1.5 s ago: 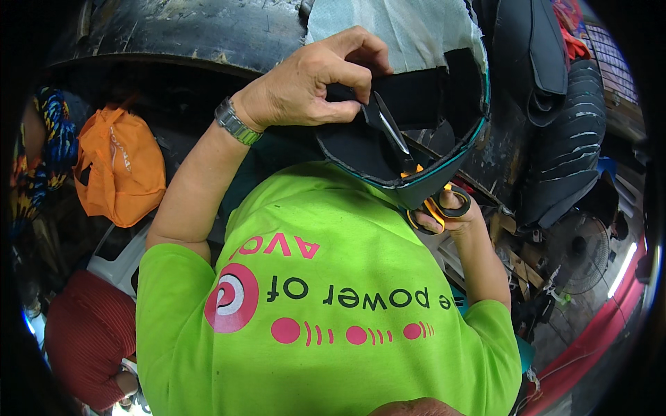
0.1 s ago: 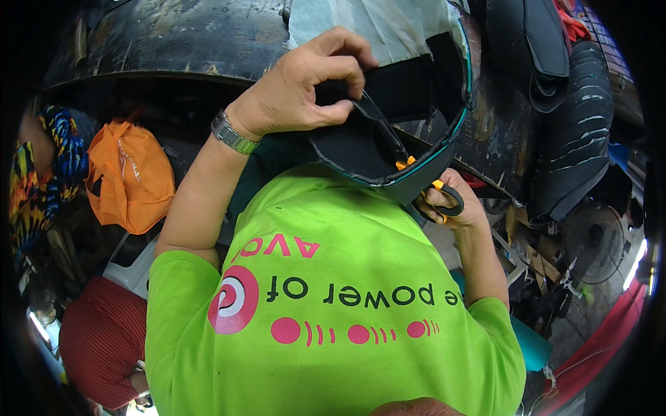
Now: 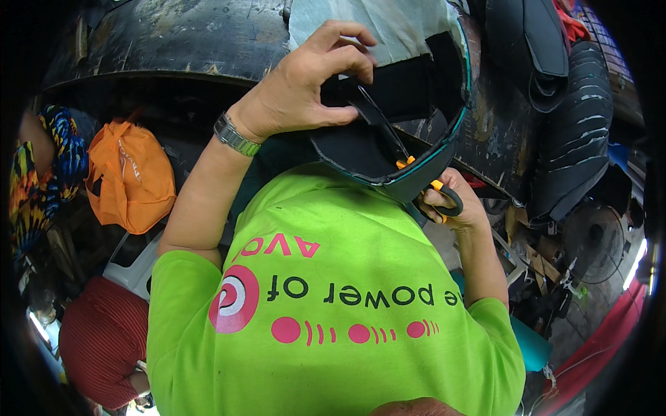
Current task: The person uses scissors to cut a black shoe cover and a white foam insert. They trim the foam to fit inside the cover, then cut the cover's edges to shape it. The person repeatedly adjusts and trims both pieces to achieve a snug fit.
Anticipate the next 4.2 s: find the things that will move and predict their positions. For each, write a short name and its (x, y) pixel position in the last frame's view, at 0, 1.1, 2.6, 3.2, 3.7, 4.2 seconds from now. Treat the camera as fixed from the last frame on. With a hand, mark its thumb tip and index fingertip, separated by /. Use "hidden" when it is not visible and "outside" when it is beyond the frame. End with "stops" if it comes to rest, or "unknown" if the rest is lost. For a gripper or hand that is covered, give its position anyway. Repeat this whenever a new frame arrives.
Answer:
yellow and black scissors: (408, 163) (410, 158) (453, 111) (489, 111) (480, 98) (462, 99)
black shoe cover with white lining: (393, 88) (395, 83) (366, 25) (355, 46) (351, 42) (348, 41)
left hand: (350, 102)/(356, 88) (351, 86)/(349, 79) (347, 48)/(373, 31) (371, 67)/(372, 59) (376, 61)/(377, 53) (374, 58)/(375, 53)
right hand: (425, 194)/(410, 185) (442, 182)/(422, 192) (462, 160)/(476, 144) (524, 164)/(530, 134) (531, 157)/(535, 119) (511, 148)/(513, 120)

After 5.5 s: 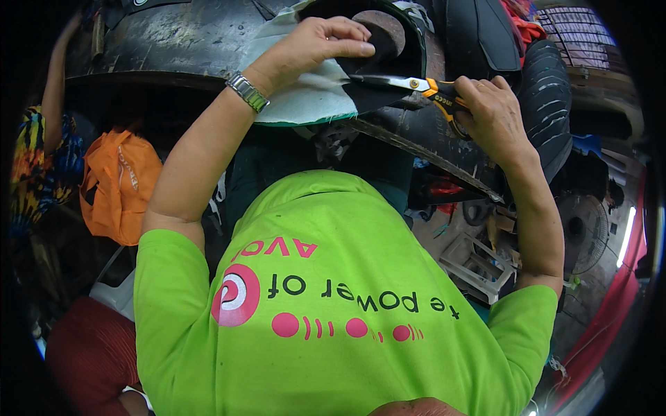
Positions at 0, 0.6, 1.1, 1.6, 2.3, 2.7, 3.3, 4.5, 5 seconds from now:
yellow and black scissors: (424, 86) (432, 117) (416, 114) (428, 112) (437, 108) (440, 104) (411, 111) (422, 73) (411, 75)
black shoe cover with white lining: (338, 62) (330, 50) (329, 55) (361, 84) (355, 72) (354, 67) (410, 56) (368, 78) (363, 74)
left hand: (362, 49)/(364, 46) (354, 152)/(355, 139) (313, 13)/outside (326, 65)/(344, 10) (319, 33)/(361, 2) (319, 21)/outside (353, 8)/outside (360, 23)/(357, 15) (367, 9)/(356, 1)
right hand: (460, 108)/(463, 95) (416, 152)/(429, 147) (415, 150)/(430, 141) (427, 138)/(443, 136) (455, 135)/(463, 119) (456, 135)/(464, 120) (406, 140)/(412, 141) (434, 107)/(446, 96) (424, 111)/(434, 99)

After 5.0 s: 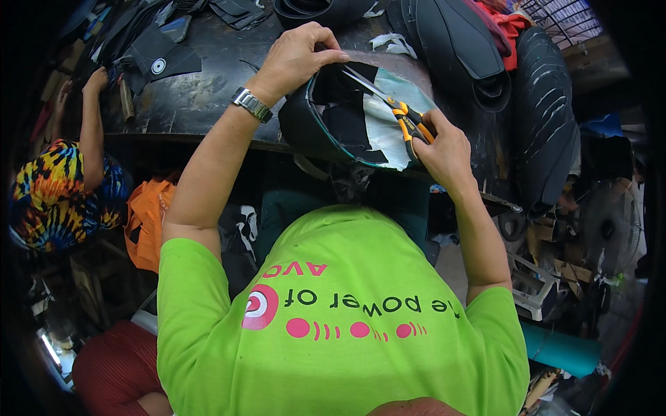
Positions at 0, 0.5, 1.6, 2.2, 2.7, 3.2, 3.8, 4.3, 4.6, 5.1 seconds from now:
yellow and black scissors: (398, 107) (395, 103) (416, 129) (416, 145) (428, 174) (435, 166) (430, 163) (428, 158) (426, 161) (425, 176)
black shoe cover with white lining: (354, 116) (354, 114) (358, 131) (360, 156) (362, 199) (367, 197) (364, 195) (365, 191) (368, 192) (369, 196)
left hand: (342, 56)/(332, 51) (344, 57)/(333, 53) (345, 105)/(349, 72) (338, 142)/(339, 130) (335, 174)/(339, 175) (339, 172)/(349, 155) (332, 167)/(346, 144) (333, 165)/(345, 144) (336, 167)/(348, 145) (337, 168)/(348, 145)
right hand: (416, 138)/(424, 124) (411, 135)/(422, 123) (438, 157)/(443, 141) (442, 170)/(445, 149) (455, 189)/(453, 164) (468, 178)/(460, 154) (468, 175)/(458, 153) (466, 166)/(455, 145) (464, 171)/(451, 150) (463, 188)/(455, 169)

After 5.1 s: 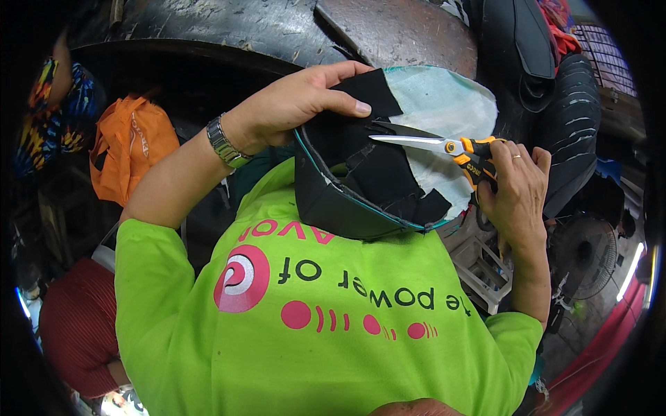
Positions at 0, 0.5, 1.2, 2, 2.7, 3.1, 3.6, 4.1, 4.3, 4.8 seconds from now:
yellow and black scissors: (457, 149) (448, 152) (447, 154) (447, 153) (439, 156) (527, 116) (451, 107) (451, 114) (446, 116) (468, 135)
black shoe cover with white lining: (389, 151) (384, 153) (383, 154) (378, 151) (374, 156) (410, 87) (394, 45) (383, 16) (396, 28) (423, 40)
left hand: (369, 109)/(384, 86) (367, 116)/(380, 90) (363, 114)/(375, 87) (358, 112)/(372, 87) (357, 114)/(368, 88) (364, 42)/(384, 12) (378, 141)/(399, 91) (307, 35)/(337, 28) (346, 84)/(361, 82) (381, 89)/(395, 84)
right hand: (491, 175)/(494, 154) (485, 178)/(485, 160) (485, 182)/(487, 166) (479, 180)/(480, 160) (470, 181)/(474, 172) (493, 134)/(506, 137) (427, 129)/(434, 132) (432, 137)/(431, 142) (431, 139)/(428, 143) (452, 153)/(446, 156)

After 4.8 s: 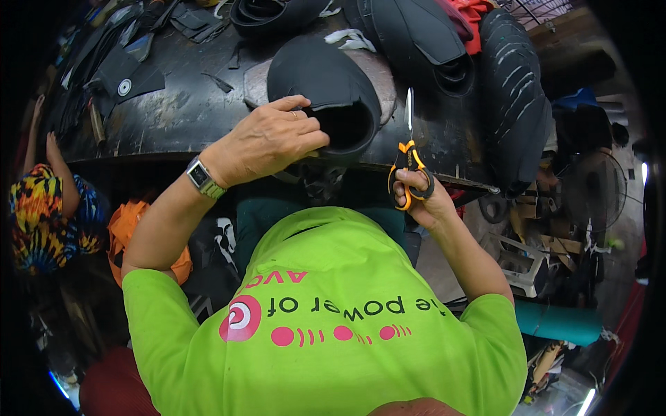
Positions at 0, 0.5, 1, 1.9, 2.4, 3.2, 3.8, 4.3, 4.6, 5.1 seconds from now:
yellow and black scissors: (408, 149) (402, 178) (397, 196) (407, 183) (383, 163) (377, 153) (382, 153) (379, 154) stops
black shoe cover with white lining: (325, 94) (310, 99) (305, 108) (298, 114) stops
left hand: (309, 148)/(317, 140) (355, 94)/(376, 75) (343, 86)/(362, 82) (323, 120)/(315, 73) (318, 137)/(322, 111) unknown
right hand: (399, 171)/(398, 176) (398, 199)/(401, 208) (392, 223)/(395, 220) (406, 213)/(394, 201) (393, 178)/(391, 198) (363, 183)/(374, 181) (361, 184)/(381, 182) (360, 183)/(378, 183) (357, 185)/(383, 188) (361, 176)/(372, 182)

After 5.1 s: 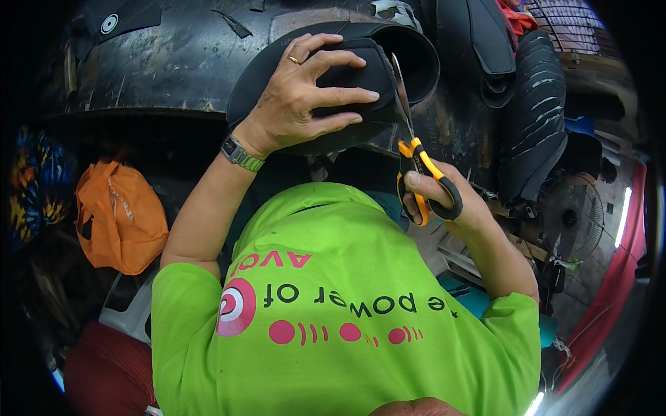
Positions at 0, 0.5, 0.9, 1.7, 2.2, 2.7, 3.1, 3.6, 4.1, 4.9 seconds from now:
yellow and black scissors: (411, 147) (409, 130) (420, 133) (468, 134) stops
black shoe cover with white lining: (333, 85) (333, 84) (330, 85) (352, 80) (490, 63) (475, 38) (490, 46) stops
black shoe cover: hidden hidden hidden outside outside outside (423, 62) (360, 108) (372, 87) (371, 92)
small black fabric strip: hidden hidden hidden hidden (355, 76) (355, 76) (340, 53) (322, 28) (305, 7) (277, 153)
left hand: (351, 117)/(370, 100) (350, 115)/(369, 98) (346, 99)/(355, 57) (327, 88)/(336, 55) (258, 29)/(266, 13) outside (383, 168)/(396, 149) (293, 91)/(296, 88) (305, 19)/(303, 1) (265, 157)/(265, 143)
right hand: (404, 176)/(399, 176) (395, 162)/(405, 170) (405, 170)/(419, 167) (409, 45)/(431, 14) (519, 127)/(531, 117) (482, 92)/(508, 96) (454, 99)/(389, 80) (393, 161)/(367, 120) (417, 95)/(409, 72) (416, 90)/(409, 74)

